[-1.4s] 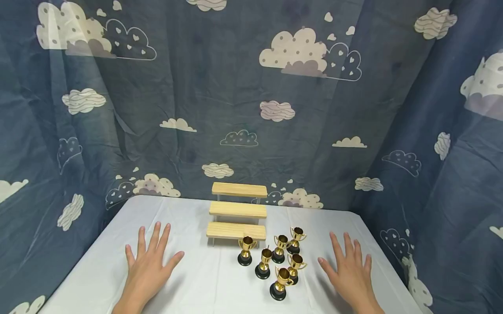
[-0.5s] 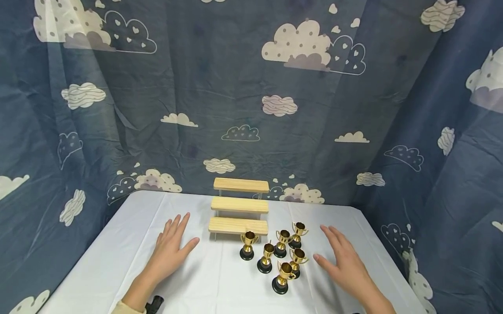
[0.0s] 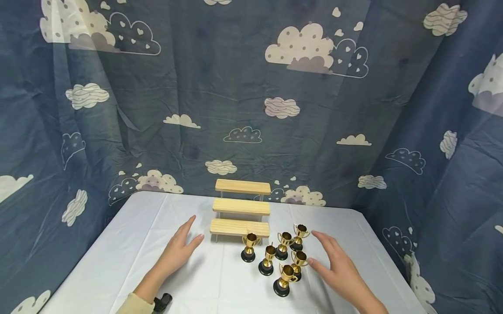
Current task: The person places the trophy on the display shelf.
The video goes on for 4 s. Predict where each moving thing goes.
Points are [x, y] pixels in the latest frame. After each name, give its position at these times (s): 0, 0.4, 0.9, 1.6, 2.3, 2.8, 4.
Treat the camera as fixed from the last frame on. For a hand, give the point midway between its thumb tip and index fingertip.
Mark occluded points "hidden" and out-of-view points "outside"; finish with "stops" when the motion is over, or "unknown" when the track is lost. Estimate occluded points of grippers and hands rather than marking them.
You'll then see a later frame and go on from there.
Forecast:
small gold trophy with black base: [298, 265] [298, 265] [298, 265] [298, 265] [298, 265] [297, 263] [295, 242]
left hand: [208, 223] [213, 222] [218, 221] [222, 221] stops
right hand: [316, 243] [308, 245] [301, 250] [300, 252] [300, 253] [301, 250] [301, 233]

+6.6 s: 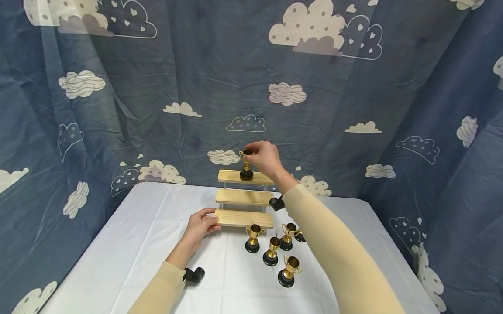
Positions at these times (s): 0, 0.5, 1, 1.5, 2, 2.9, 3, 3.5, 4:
right hand: [251, 153] [250, 155] [251, 154] [253, 154] [261, 150] [275, 191] [275, 196] [287, 222] [291, 243]

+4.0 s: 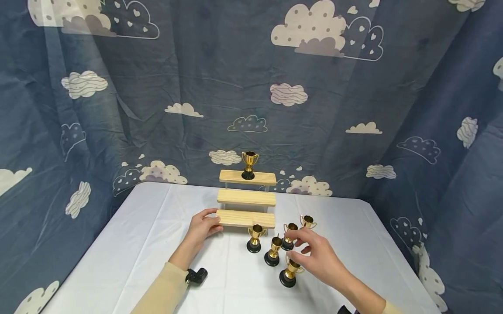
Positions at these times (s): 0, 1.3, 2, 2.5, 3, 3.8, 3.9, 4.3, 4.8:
small gold trophy with black base: [291, 272] [292, 272] [291, 261] [285, 232] [267, 201] [243, 176] [241, 176] [234, 183] [233, 185]
right hand: [292, 243] [295, 263] [295, 252] [289, 225] [273, 193] [248, 166] [246, 166] [238, 173] [236, 176]

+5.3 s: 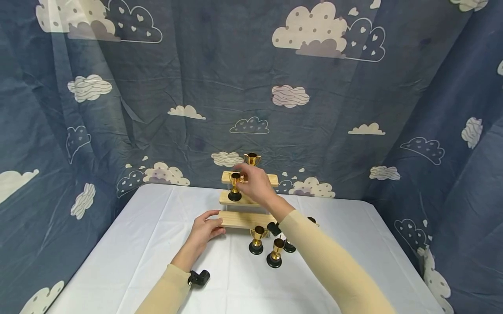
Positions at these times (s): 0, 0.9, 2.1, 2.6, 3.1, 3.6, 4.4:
small gold trophy with black base: [258, 240] [258, 240] [258, 240] [257, 239] [258, 229] [259, 212] [261, 185]
right hand: [242, 176] [262, 188] [262, 232] [262, 233] [263, 223] [264, 205] [268, 176]

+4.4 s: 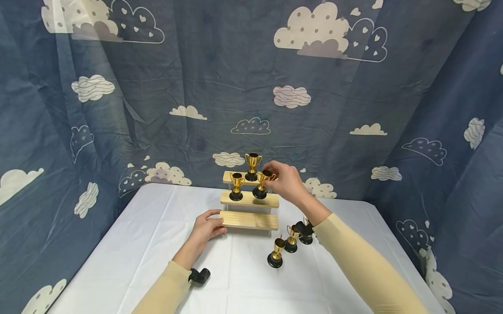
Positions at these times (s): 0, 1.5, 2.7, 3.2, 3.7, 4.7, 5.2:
right hand: [269, 177] [271, 176] [282, 209] [285, 235] [285, 243] [284, 246] [281, 240]

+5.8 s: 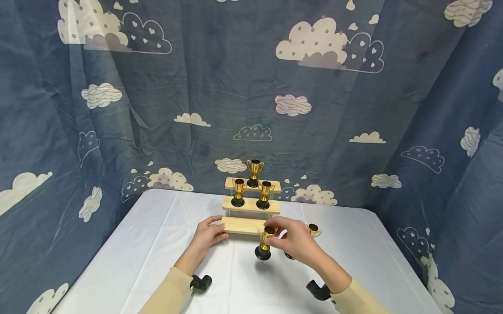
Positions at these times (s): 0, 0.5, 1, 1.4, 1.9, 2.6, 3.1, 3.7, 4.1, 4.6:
small gold trophy with black base: [266, 242] [252, 225] [243, 211] [237, 214] stops
right hand: [271, 233] [257, 215] [247, 201] [241, 204] [238, 204] [240, 205] [253, 203] [285, 210] [297, 222] [301, 233]

